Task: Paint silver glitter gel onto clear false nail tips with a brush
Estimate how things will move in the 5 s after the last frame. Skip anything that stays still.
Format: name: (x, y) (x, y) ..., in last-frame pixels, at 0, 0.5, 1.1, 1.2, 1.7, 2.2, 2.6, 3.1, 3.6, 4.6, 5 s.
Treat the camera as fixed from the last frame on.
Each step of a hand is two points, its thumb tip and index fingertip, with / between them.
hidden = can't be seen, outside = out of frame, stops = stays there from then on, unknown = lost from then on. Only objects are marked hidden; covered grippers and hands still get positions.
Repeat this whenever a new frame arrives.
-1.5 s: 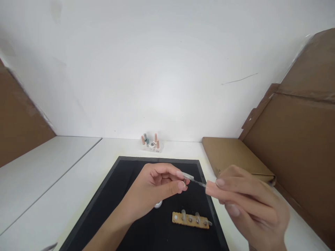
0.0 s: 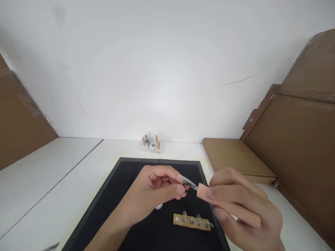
peach-handled nail brush: (225, 204) (224, 204) (225, 206) (227, 204) (224, 207) (234, 203) (226, 202) (224, 208) (229, 208) (227, 195) (219, 203)
clear nail tip on metal stand: (188, 182) (188, 183) (183, 182) (182, 183) (186, 184) (183, 188) (185, 190) (188, 186) (187, 188) (184, 192) (185, 185)
left hand: (188, 187)/(186, 188) (186, 187)/(185, 187) (185, 181)/(188, 184) (185, 181)/(188, 184) (183, 177)/(190, 181) (177, 178)/(187, 183) (176, 178)/(187, 187) (175, 178)/(188, 187) (173, 179)/(188, 187) (171, 181)/(185, 191) (177, 174)/(186, 181)
right hand: (214, 198)/(204, 196) (215, 199)/(204, 197) (216, 204)/(203, 197) (218, 201)/(205, 197) (219, 212)/(204, 206) (221, 204)/(211, 200) (217, 201)/(205, 198) (214, 204)/(203, 206) (218, 205)/(208, 205) (218, 194)/(209, 191) (213, 200)/(200, 199)

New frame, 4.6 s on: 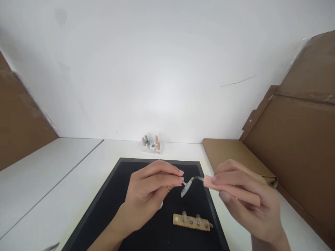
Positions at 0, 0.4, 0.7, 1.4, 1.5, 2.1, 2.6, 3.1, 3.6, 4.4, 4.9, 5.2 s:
peach-handled nail brush: (228, 189) (220, 196) (230, 187) (237, 182) (237, 183) (239, 183) (237, 182) (236, 182) (236, 182) (238, 192) (240, 198) (241, 198)
clear nail tip on metal stand: (186, 188) (186, 182) (182, 179) (183, 173) (180, 177) (173, 218) (173, 216) (175, 217) stops
clear nail tip on metal stand: (184, 216) (184, 216) (184, 216) (184, 216) (184, 216) (184, 216) (184, 216) (184, 216) (184, 216) (184, 216) (184, 216) (201, 239)
left hand: (174, 177)/(188, 186) (180, 170)/(189, 177) (177, 170)/(183, 174) (186, 180)/(185, 176) (185, 182)/(184, 179) (178, 223)/(175, 220) (178, 218)/(175, 219) (175, 218)/(178, 220) (175, 231)/(174, 225) (180, 231)/(182, 216) (183, 230)/(184, 220) (183, 229)/(185, 220)
right hand: (219, 189)/(211, 185) (215, 194)/(203, 192) (218, 189)/(211, 184) (225, 180)/(220, 176) (224, 179)/(220, 178) (224, 179)/(220, 176) (224, 178)/(220, 177) (222, 180)/(217, 179) (223, 179)/(217, 179) (223, 186)/(220, 183) (226, 190)/(224, 196) (228, 191)/(227, 198)

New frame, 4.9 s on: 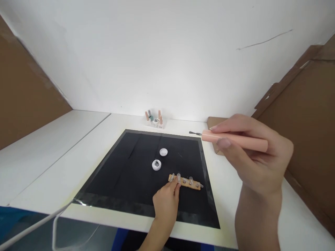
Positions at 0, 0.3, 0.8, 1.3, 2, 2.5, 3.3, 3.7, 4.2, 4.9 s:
peach-handled nail brush: (231, 139) (232, 140) (232, 140) (231, 139) (244, 128) (234, 118) (214, 112) (211, 117) (206, 113) (206, 114)
clear nail tip on metal stand: (178, 177) (178, 177) (179, 180) (176, 179) (191, 130) (184, 121) (173, 113) (178, 123) (183, 127) (186, 128)
left hand: (175, 185)/(177, 179) (175, 185)/(178, 179) (175, 186)/(178, 182) (176, 182)/(179, 186) (196, 134)/(188, 134) (186, 124)/(177, 120) (173, 112)/(174, 115) (179, 119)/(177, 120) (183, 125)/(186, 124) (188, 128)/(190, 127)
right hand: (216, 136)/(212, 136) (219, 137)/(214, 138) (218, 137)/(213, 137) (219, 136)/(214, 139) (232, 125)/(227, 127) (225, 116)/(220, 117) (207, 113)/(202, 108) (197, 121)/(197, 116) (197, 113)/(197, 123) (197, 115)/(199, 124)

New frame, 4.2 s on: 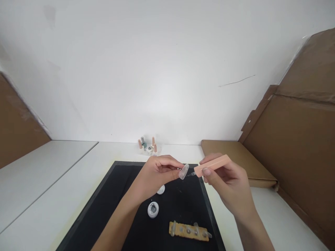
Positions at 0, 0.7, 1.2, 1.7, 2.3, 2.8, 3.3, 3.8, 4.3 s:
peach-handled nail brush: (210, 166) (208, 161) (207, 163) (208, 165) (211, 168) (211, 171) (219, 175) (217, 175) (215, 174)
left hand: (185, 172)/(188, 171) (190, 176)/(192, 175) (190, 174)/(190, 176) (190, 176)/(190, 178) (192, 178)/(190, 180) (192, 177)/(189, 178) (191, 176)/(187, 177) (189, 175)/(188, 178) (192, 178)/(191, 182)
right hand: (200, 167)/(202, 176) (199, 162)/(202, 173) (198, 165)/(200, 173) (198, 167)/(200, 173) (200, 170)/(202, 177) (200, 175)/(202, 179) (205, 178)/(207, 180) (203, 176)/(206, 177) (202, 173)/(205, 177)

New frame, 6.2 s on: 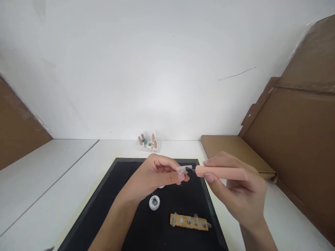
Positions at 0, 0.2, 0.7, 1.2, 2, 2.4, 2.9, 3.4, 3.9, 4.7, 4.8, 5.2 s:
peach-handled nail brush: (218, 172) (222, 173) (220, 175) (226, 178) (227, 190) (235, 193) (233, 192) (233, 192) (234, 193) (227, 191) (235, 192) (240, 194)
left hand: (189, 176)/(184, 183) (187, 176)/(181, 183) (188, 175)/(183, 182) (189, 181)/(187, 184) (191, 181)/(191, 185) (188, 180)/(188, 184) (189, 179)/(187, 184) (190, 178)/(188, 180) (189, 179)/(186, 185) (187, 179)/(184, 184) (185, 178)/(184, 181) (181, 179)/(182, 179)
right hand: (204, 172)/(205, 175) (207, 171)/(207, 177) (204, 172)/(203, 176) (213, 179)/(209, 184) (213, 186)/(204, 192) (215, 188)/(207, 192) (215, 187)/(208, 191) (217, 187)/(210, 194) (217, 186)/(209, 192) (213, 186)/(205, 190) (217, 184)/(210, 188) (220, 185)/(214, 187)

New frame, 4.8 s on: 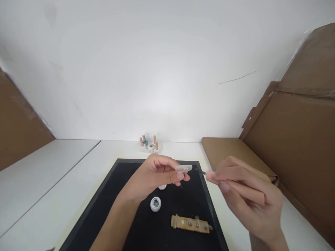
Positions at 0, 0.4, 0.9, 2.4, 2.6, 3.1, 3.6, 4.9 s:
peach-handled nail brush: (232, 185) (236, 187) (216, 178) (162, 200) (164, 199) (163, 197) (164, 199) (226, 182)
clear nail tip on metal stand: (184, 169) (183, 168) (169, 160) (158, 156) (159, 156) (160, 155) (161, 155) (176, 162)
left hand: (188, 174)/(188, 177) (185, 175)/(186, 175) (175, 169)/(175, 166) (165, 162)/(166, 165) (165, 162)/(167, 164) (167, 161)/(167, 165) (168, 161)/(169, 164) (181, 170)/(181, 174)
right hand: (216, 180)/(210, 182) (219, 180)/(214, 181) (204, 174)/(200, 181) (156, 212)/(155, 206) (157, 212)/(156, 206) (157, 211)/(156, 204) (159, 212)/(158, 206) (214, 182)/(208, 174)

